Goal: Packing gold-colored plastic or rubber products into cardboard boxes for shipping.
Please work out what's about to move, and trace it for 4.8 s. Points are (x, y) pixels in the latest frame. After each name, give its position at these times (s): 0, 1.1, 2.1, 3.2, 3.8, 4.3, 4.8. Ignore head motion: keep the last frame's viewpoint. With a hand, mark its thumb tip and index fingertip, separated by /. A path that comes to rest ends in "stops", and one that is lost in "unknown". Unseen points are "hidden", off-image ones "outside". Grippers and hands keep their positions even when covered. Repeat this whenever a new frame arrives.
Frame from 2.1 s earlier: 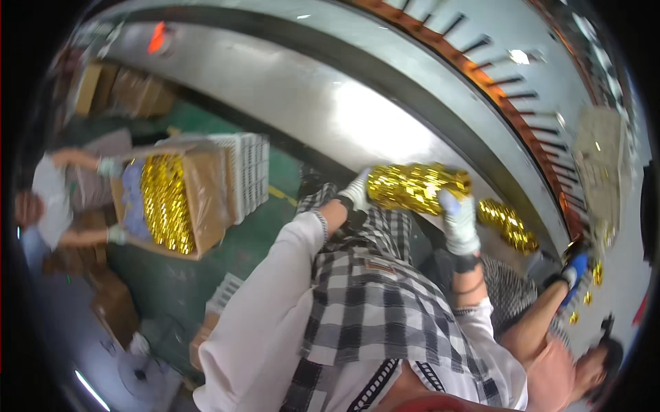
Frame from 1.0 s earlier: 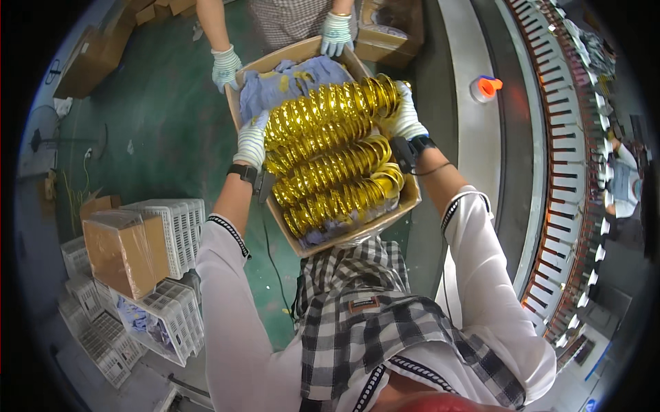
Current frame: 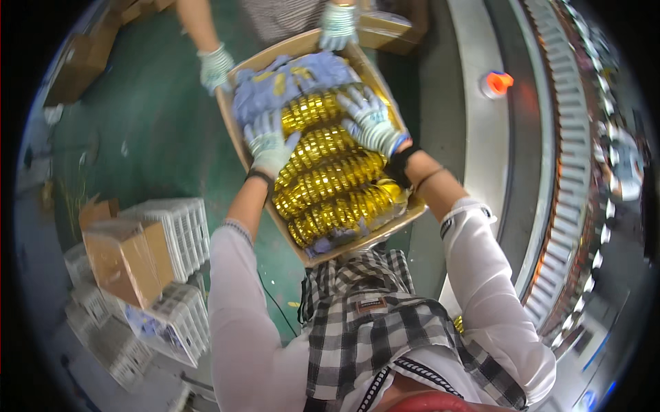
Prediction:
stack of nested gold plastic cups: (315, 109) (349, 157) stops
stack of nested gold plastic cups: hidden (499, 374) (474, 386) (480, 407) (480, 395) (469, 404) outside
left hand: (297, 133)/(279, 110) (490, 359)/(500, 351) (477, 376)/(491, 367) (481, 391)/(479, 387) (484, 374)/(481, 372) (468, 382)/(466, 380) (429, 390)/(432, 395)
right hand: (348, 125)/(342, 100) (493, 368)/(498, 372) (469, 379)/(472, 377) (464, 406)/(476, 408) (473, 397)/(479, 399) (468, 408)/(472, 406) outside

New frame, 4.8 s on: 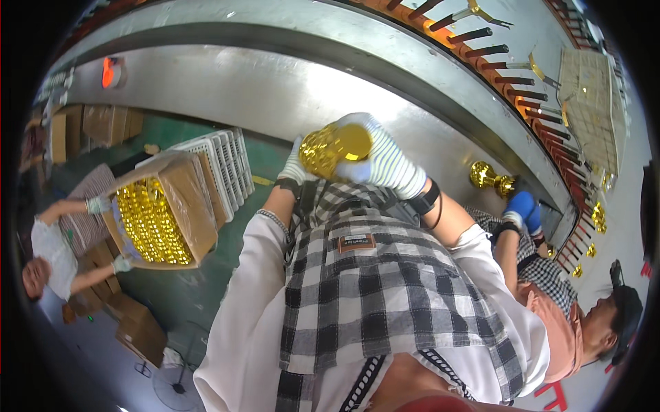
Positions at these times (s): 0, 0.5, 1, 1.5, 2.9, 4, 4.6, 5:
stack of nested gold plastic cups: (332, 149) (417, 174) (96, 194) (74, 170) (125, 236) stops
left hand: (310, 140)/(329, 136) (332, 165)/(346, 164) (94, 206)/(102, 200) (73, 183)/(78, 182) (60, 214)/(59, 211) (264, 318)/(265, 306) (245, 292)/(244, 288) (191, 316)/(191, 306)
right hand: (344, 166)/(344, 127) (470, 184)/(455, 148) (79, 188)/(85, 175) (68, 154)/(70, 157) (58, 183)/(57, 174) (353, 318)/(354, 310) (355, 321)/(356, 315) (287, 327)/(289, 321)

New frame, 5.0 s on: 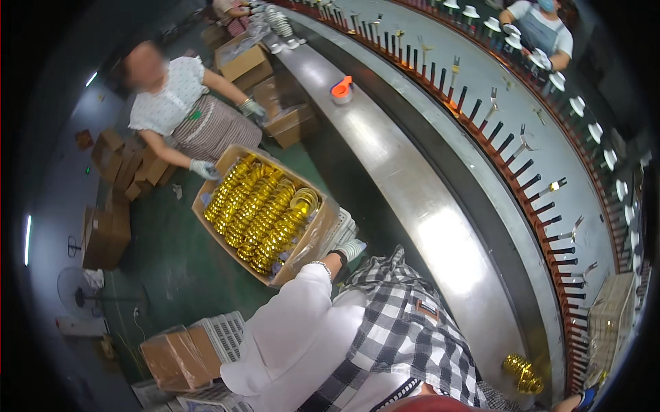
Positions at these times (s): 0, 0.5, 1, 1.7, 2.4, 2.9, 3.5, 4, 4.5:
stack of nested gold plastic cups: (523, 374) (523, 374) (523, 374) (523, 374) (523, 374) (523, 374) (569, 276) (550, 311) (564, 313)
left hand: (364, 246)/(361, 244) (381, 303)/(373, 303) (433, 334)/(426, 330) (395, 309)/(391, 309) (453, 284)/(451, 282) (541, 271)/(537, 265) (582, 282)/(583, 269) (573, 299)/(574, 303) (588, 302)/(586, 301)
right hand: (440, 304)/(440, 303) (472, 334)/(469, 333) (502, 373)/(501, 372) (504, 370)/(504, 371) (516, 298)/(513, 298) (566, 291)/(574, 287) (587, 280)/(588, 276) (584, 306)/(584, 302) (597, 309)/(596, 304)

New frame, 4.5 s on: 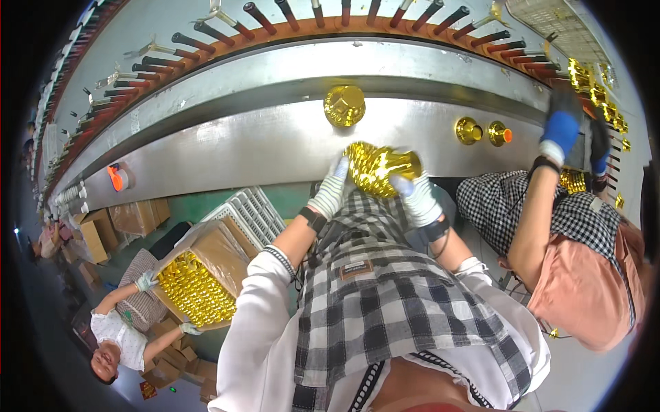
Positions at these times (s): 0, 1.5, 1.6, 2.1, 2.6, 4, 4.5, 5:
stack of nested gold plastic cups: (382, 168) (435, 259) (430, 270) (260, 321) (219, 319) (223, 329) stops
clear plastic liner bag: (224, 252) (224, 252) (224, 252) (224, 252) (224, 252) (224, 252) (325, 281) (298, 307)
left hand: (345, 157)/(354, 150) (378, 228)/(385, 215) (376, 234)/(383, 222) (255, 333)/(256, 317) (229, 342)/(233, 335) (233, 332)/(227, 333) (329, 304)/(328, 293) (328, 303)/(328, 296)
right hand: (388, 176)/(393, 151) (483, 221)/(463, 195) (486, 226)/(464, 199) (249, 311)/(239, 300) (192, 306)/(198, 310) (221, 314)/(212, 317) (295, 224)/(305, 227) (291, 246)/(299, 253)

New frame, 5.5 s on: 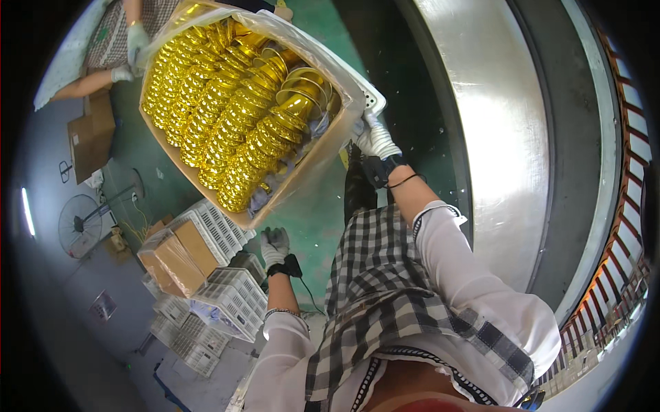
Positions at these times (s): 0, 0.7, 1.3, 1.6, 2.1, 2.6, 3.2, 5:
clear plastic liner bag: (320, 160) (317, 152) (320, 165) (317, 173) (321, 165) (251, 245) (154, 285) (187, 138)
left hand: (262, 230)/(267, 228) (279, 218)/(286, 215) (281, 211)/(288, 197) (279, 222)/(289, 198) (283, 215)/(292, 193) (286, 240)/(286, 227) (186, 265)/(181, 258) (266, 130)/(263, 120)
right hand: (362, 112)/(359, 108) (356, 108)/(353, 96) (381, 88)/(370, 83) (381, 97)/(369, 97) (417, 86)/(417, 96) (307, 71)/(313, 96) (275, 239)/(274, 231) (293, 255)/(298, 245)

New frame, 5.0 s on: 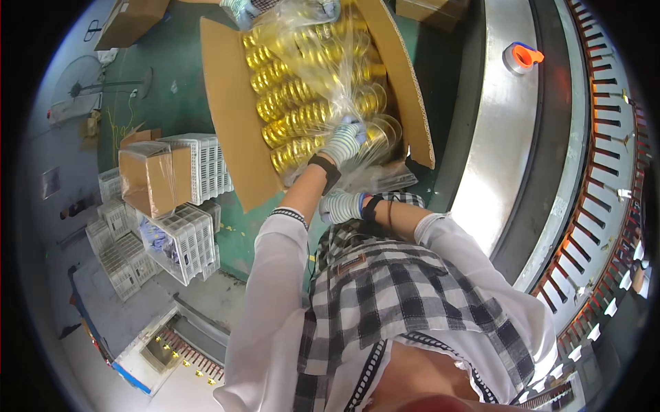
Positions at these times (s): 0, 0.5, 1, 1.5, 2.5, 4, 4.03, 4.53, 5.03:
clear plastic liner bag: (340, 108) (343, 105) (332, 126) (354, 137) (330, 135) (337, 67) (338, 67) (340, 61) (350, 64)
large cardboard box: (318, 103) (318, 103) (318, 103) (318, 103) (318, 103) (328, 88) (331, 88) (331, 86) (333, 76)
left hand: (362, 132)/(363, 124) (363, 146)/(365, 139) (354, 150)/(360, 143) (376, 169)/(381, 162) (359, 179)/(353, 168) (346, 103)/(349, 103) (353, 104)/(354, 104) (377, 123)/(379, 103) (343, 65)/(333, 54)
right hand: (323, 217)/(327, 212) (358, 74)/(359, 73) (341, 97)/(329, 104) (391, 187)/(392, 185) (392, 159)/(391, 157) (396, 144)/(397, 134) (396, 143)/(400, 132) (365, 143)/(384, 113) (366, 143)/(377, 110)

